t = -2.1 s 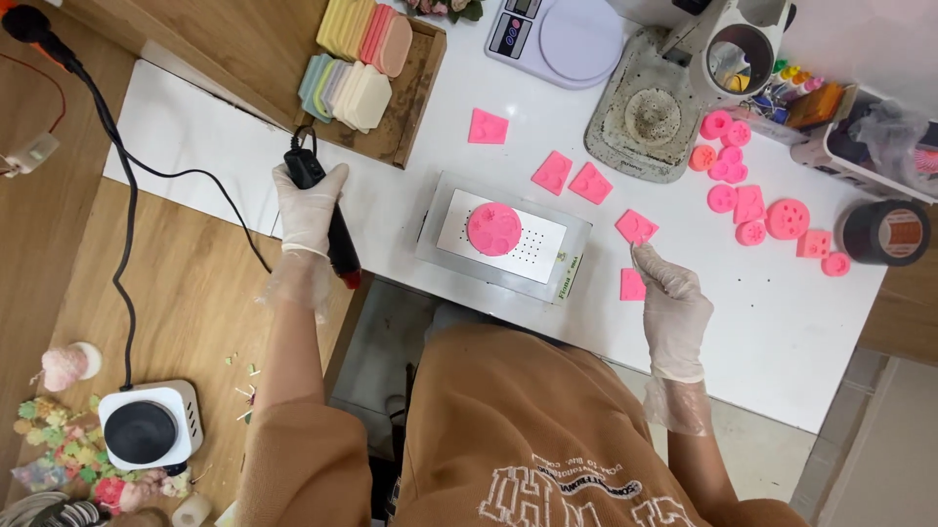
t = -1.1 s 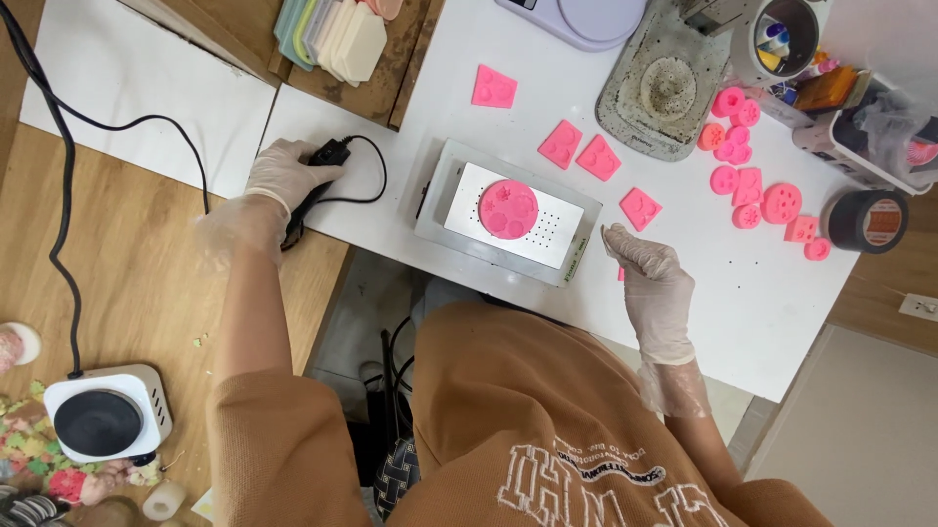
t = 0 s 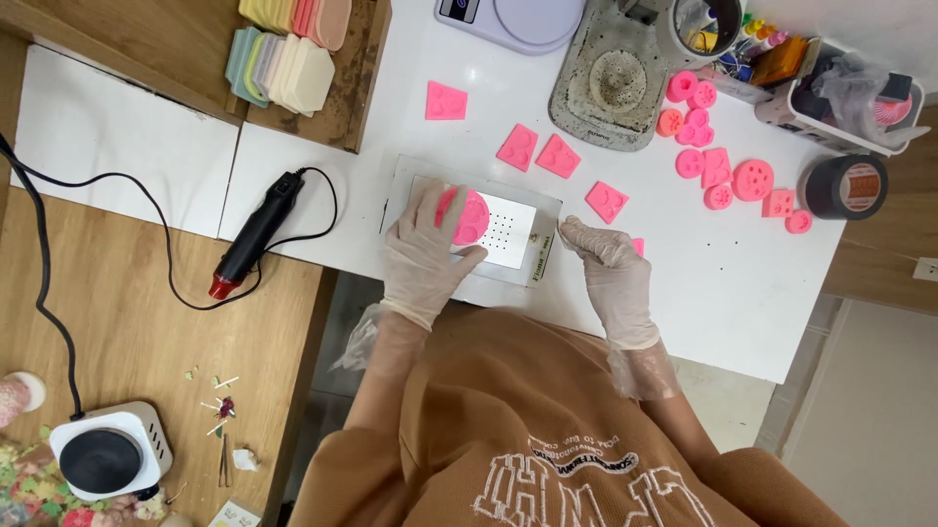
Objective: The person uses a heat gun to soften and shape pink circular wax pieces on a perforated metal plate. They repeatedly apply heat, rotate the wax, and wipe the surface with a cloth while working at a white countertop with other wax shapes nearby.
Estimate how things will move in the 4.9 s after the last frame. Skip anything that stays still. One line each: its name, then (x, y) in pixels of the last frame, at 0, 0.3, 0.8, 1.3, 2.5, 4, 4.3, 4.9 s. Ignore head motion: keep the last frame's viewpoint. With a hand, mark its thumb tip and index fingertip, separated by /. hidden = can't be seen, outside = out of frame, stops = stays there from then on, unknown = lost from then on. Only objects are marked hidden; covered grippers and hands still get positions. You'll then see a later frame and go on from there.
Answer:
black heat gun with red nozzle: (258, 233) (258, 233) (258, 233) (258, 233) (258, 233) (257, 178) (304, 164) (325, 170)
large round pink mold: (462, 217) (461, 209) (425, 155) (447, 199) (407, 180) stops
left hand: (480, 251)/(454, 188) (473, 231)/(453, 175) (395, 138)/(413, 163) (427, 169)/(423, 189) outside/(380, 439) (198, 229)/(189, 139) (199, 175)/(156, 28) (312, 218)/(273, 132)
right hand: (576, 245)/(566, 230) (583, 248)/(575, 234) (585, 249)/(574, 231) (589, 244)/(577, 227) (575, 207)/(561, 193) (254, 244)/(234, 206) (189, 226)/(208, 146) (249, 202)/(288, 129)

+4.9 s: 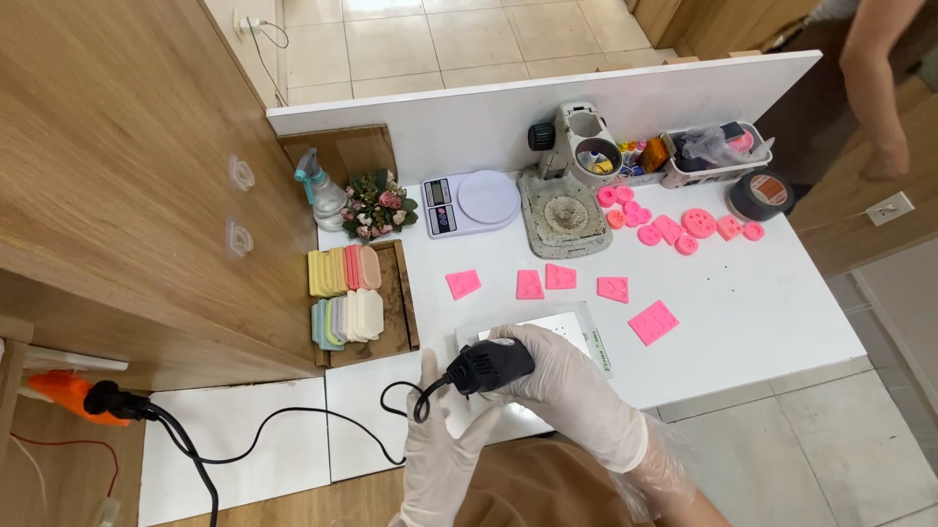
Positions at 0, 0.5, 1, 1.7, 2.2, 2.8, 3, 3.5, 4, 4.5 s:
black heat gun with red nozzle: (494, 365) (476, 383) (430, 362) (455, 351) (458, 340) (461, 347) (462, 345) (456, 350) stops
small white wiping cloth: hidden hidden (590, 367) (631, 363) (574, 348) (561, 352) stops
left hand: (491, 409)/(439, 367) (516, 392)/(474, 336) (420, 351)/(379, 316) (445, 314)/(442, 315) (445, 304)/(439, 306) (447, 309)/(434, 305) (449, 307)/(442, 308) (445, 312)/(438, 312) (434, 314)/(433, 318) (435, 315)/(436, 318)
right hand: (487, 399)/(488, 341) (487, 426)/(476, 373) (601, 383)/(590, 367) (646, 362)/(633, 347) (583, 343)/(575, 334) (563, 344)/(556, 339) (562, 347)/(554, 341) stops

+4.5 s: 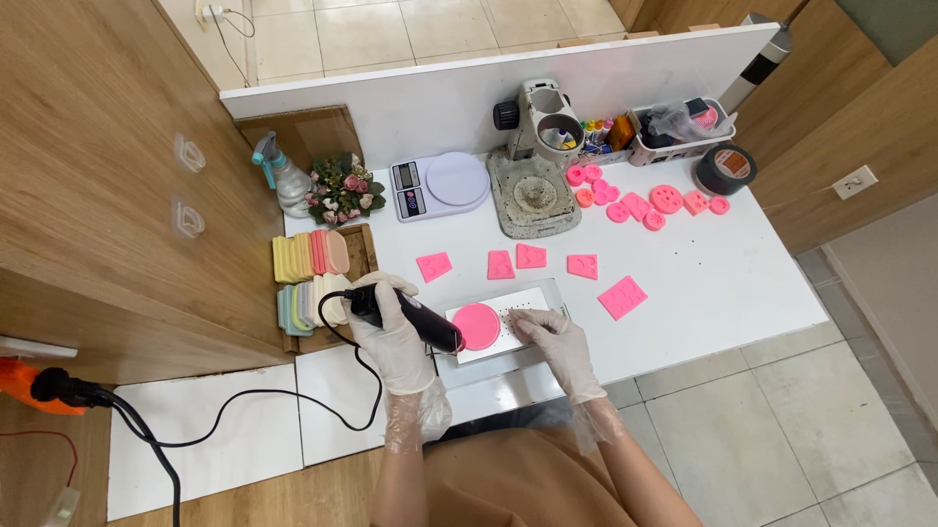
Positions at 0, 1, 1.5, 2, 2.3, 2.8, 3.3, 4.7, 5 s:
black heat gun with red nozzle: (409, 316) (407, 319) (411, 313) (425, 315) (437, 310) (452, 303) (448, 305) (463, 291) (481, 283)
small white wiping cloth: (519, 324) (516, 326) (515, 325) (515, 324) (514, 324) (514, 325) (511, 324) (512, 300) (515, 300)
left hand: (384, 280)/(386, 284) (385, 283)/(389, 285) (388, 278)/(383, 279) (409, 281)/(403, 282) (426, 276)/(418, 276) (443, 269)/(436, 270) (438, 271)/(430, 272) (432, 282)/(427, 282) (449, 277)/(445, 278)
right hand: (523, 321)/(516, 315) (523, 323)/(517, 318) (521, 321)/(514, 315) (520, 320)/(514, 313) (518, 320)/(512, 314) (518, 322)/(511, 315) (516, 322)/(508, 315) (510, 301)/(503, 300) (511, 301)/(504, 303)

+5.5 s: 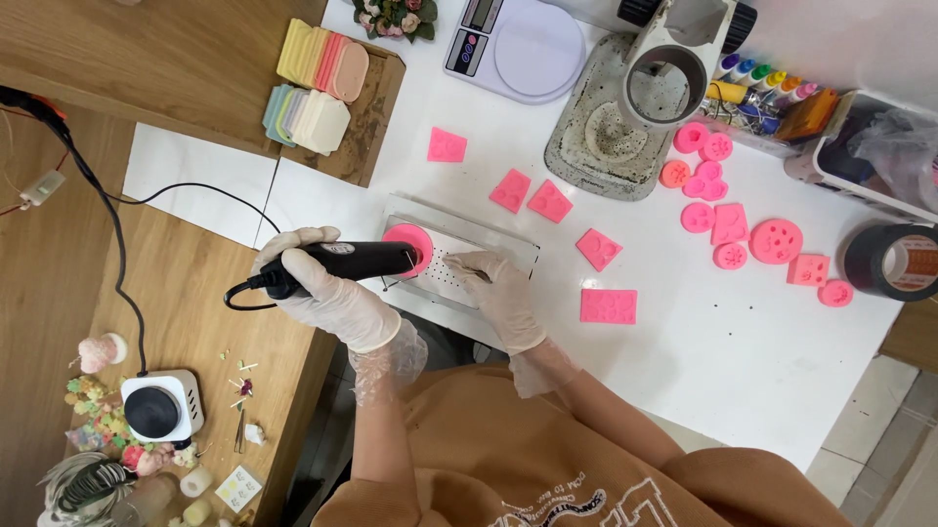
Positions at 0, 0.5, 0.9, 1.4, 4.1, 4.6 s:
black heat gun with red nozzle: (344, 263) (347, 275) (338, 283) (289, 304) (289, 295) (293, 269)
small white wiping cloth: (460, 268) (465, 276) (476, 277) (435, 267) outside (491, 321)
left hand: (292, 244)/(302, 238) (302, 256)/(307, 253) (306, 261)/(302, 256) (242, 292)/(257, 275) (246, 262)/(257, 252) (253, 232)/(253, 224)
right hand: (453, 269)/(453, 261) (460, 277)/(452, 270) (473, 283)/(467, 273) (444, 290)/(432, 258) outside (496, 317)/(495, 302)

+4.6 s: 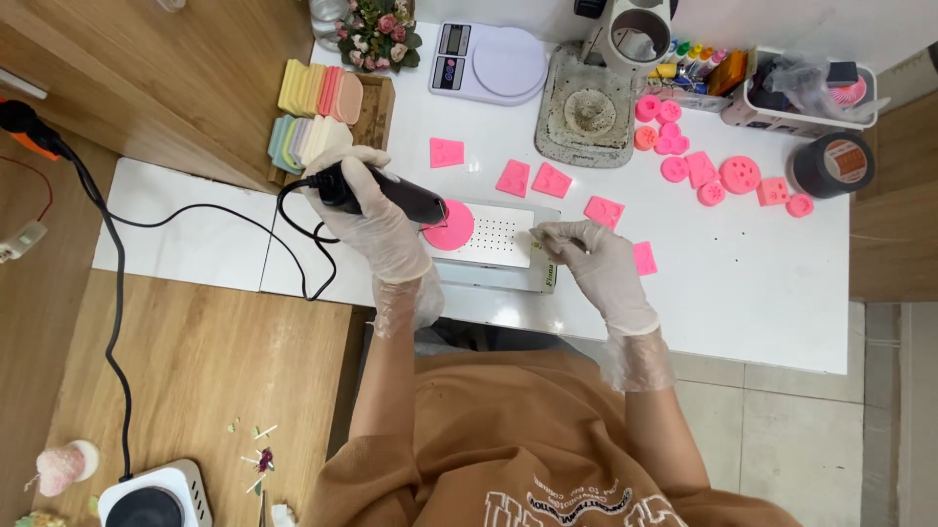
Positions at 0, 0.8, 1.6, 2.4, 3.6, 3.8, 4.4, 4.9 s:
black heat gun with red nozzle: (384, 193) (358, 174) (321, 210) (324, 218) (355, 214) (364, 214) (349, 217) (337, 230)
large round pink mold: (448, 224) (448, 224) (435, 210) (440, 207) (432, 211) stops
small white wiping cloth: (544, 242) (484, 206) (426, 193) (433, 184) (484, 229) (482, 228) (448, 233) (453, 226)
left hand: (352, 153)/(343, 154) (316, 141)/(318, 140) (257, 200)/(273, 193) (265, 203)/(279, 194) (316, 187)/(326, 186) (326, 189)/(335, 186) (307, 192)/(317, 187) (294, 208)/(305, 200)
right hand: (550, 233)/(542, 226) (477, 209)/(479, 198) (434, 211)/(417, 192) (428, 189)/(432, 185) (487, 233)/(478, 218) (486, 236)/(476, 218) (458, 244)/(440, 223) (459, 240)/(439, 217)

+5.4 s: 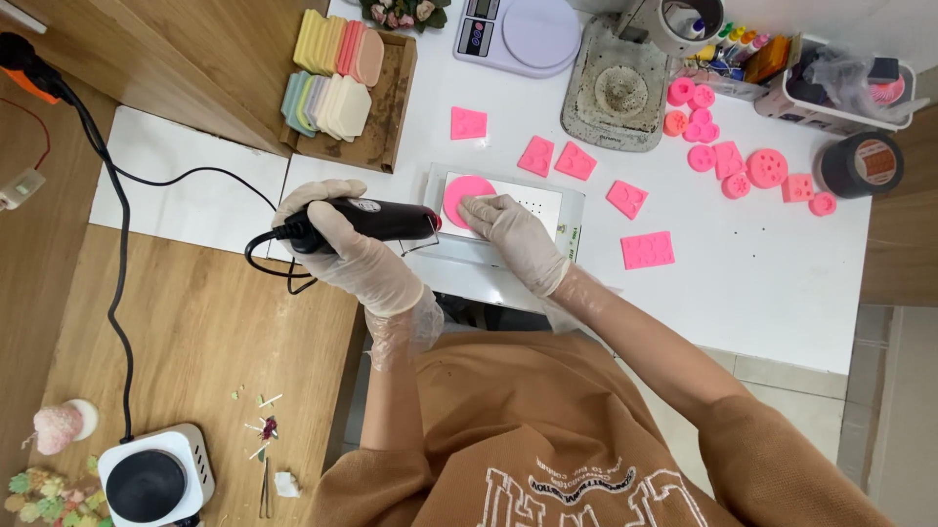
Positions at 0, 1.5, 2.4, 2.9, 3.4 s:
small white wiping cloth: (469, 212) (461, 188) (471, 212) (476, 196) (461, 206)
left hand: (320, 203)/(331, 195) (313, 209)/(321, 206) (308, 218)/(319, 211) (311, 216)/(316, 209) (315, 211)/(319, 207)
right hand: (484, 233)/(460, 210) (465, 195)/(458, 176) (470, 229)/(457, 213) (487, 207)/(470, 184) (473, 225)/(451, 202)

